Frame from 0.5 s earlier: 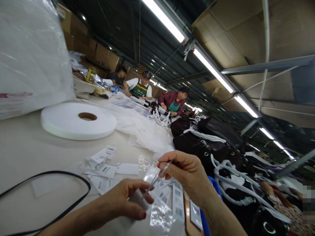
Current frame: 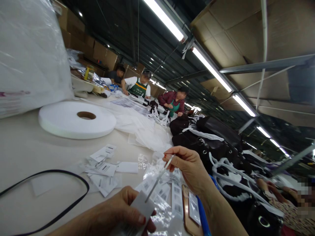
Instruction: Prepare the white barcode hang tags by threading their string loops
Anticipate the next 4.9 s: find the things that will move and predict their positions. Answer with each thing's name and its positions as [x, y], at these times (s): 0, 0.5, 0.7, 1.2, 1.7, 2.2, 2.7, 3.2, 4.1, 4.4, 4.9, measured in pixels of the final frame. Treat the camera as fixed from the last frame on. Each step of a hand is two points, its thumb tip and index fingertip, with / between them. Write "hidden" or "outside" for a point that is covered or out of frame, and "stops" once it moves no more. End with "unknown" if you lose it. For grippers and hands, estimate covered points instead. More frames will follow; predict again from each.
white barcode hang tag with string loop: [139, 212] [142, 207] [140, 208] [137, 199] [141, 208] [146, 206] [143, 201] [138, 191] [139, 187] stops
small clear plastic bag: [163, 220] [163, 220] [163, 220] [163, 220] [163, 220] [163, 220] [163, 220] [160, 218] [157, 219] [159, 214] [161, 211]
left hand: [145, 222]/[153, 216] [153, 207]/[153, 210] [151, 205]/[152, 206] [150, 189]/[148, 191] [153, 202]/[152, 201] [149, 210]/[152, 209] [146, 195]/[149, 195] [140, 190]/[143, 186] [141, 184]/[145, 182] stops
right hand: [166, 157]/[165, 156] [165, 156]/[166, 156] [159, 160]/[161, 163] [152, 173]/[151, 184] [147, 186]/[151, 188] [148, 188]/[152, 190] [155, 188]/[155, 191] [159, 222]/[164, 217] [161, 219]/[163, 224] [162, 218]/[158, 218] [160, 215]/[156, 233]

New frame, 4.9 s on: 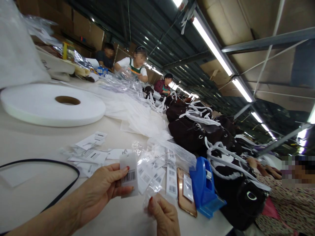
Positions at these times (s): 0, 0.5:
small clear plastic bag: [152, 197] [148, 203]
right hand: [152, 199]/[149, 215] [142, 208]/[150, 212]

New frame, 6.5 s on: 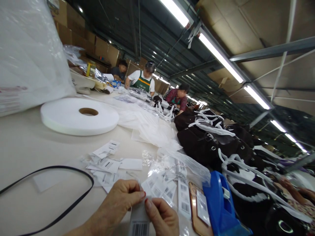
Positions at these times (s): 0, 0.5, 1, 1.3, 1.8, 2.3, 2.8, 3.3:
white barcode hang tag with string loop: [140, 222] [139, 216] [138, 217] [142, 217] [138, 218] [137, 218] [131, 224] [131, 220]
small clear plastic bag: [142, 223] [140, 218] [139, 219] [143, 219] [139, 221] [139, 220] [133, 229] [134, 224]
left hand: [146, 194]/[140, 202] [144, 189]/[139, 198] [145, 187]/[140, 196] [149, 199]/[143, 196] [150, 196]/[144, 205] [152, 198]/[149, 205] [148, 198]/[145, 206] [148, 198]/[141, 210]
right hand: [148, 202]/[144, 208] [151, 196]/[144, 202] [150, 194]/[146, 199] [154, 194]/[150, 199] [153, 196]/[149, 199] [153, 199]/[152, 201] [150, 201]/[150, 203] [150, 201]/[150, 204]

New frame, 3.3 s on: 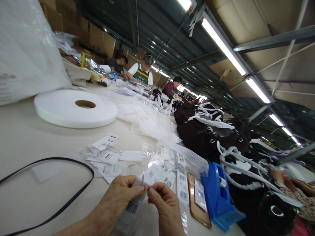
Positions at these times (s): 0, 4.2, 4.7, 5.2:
white barcode hang tag with string loop: [132, 206] hidden [146, 213] [154, 223]
small clear plastic bag: [135, 210] hidden [155, 218] [159, 216]
right hand: [150, 189]/[150, 192] [248, 223]/[245, 222] unknown

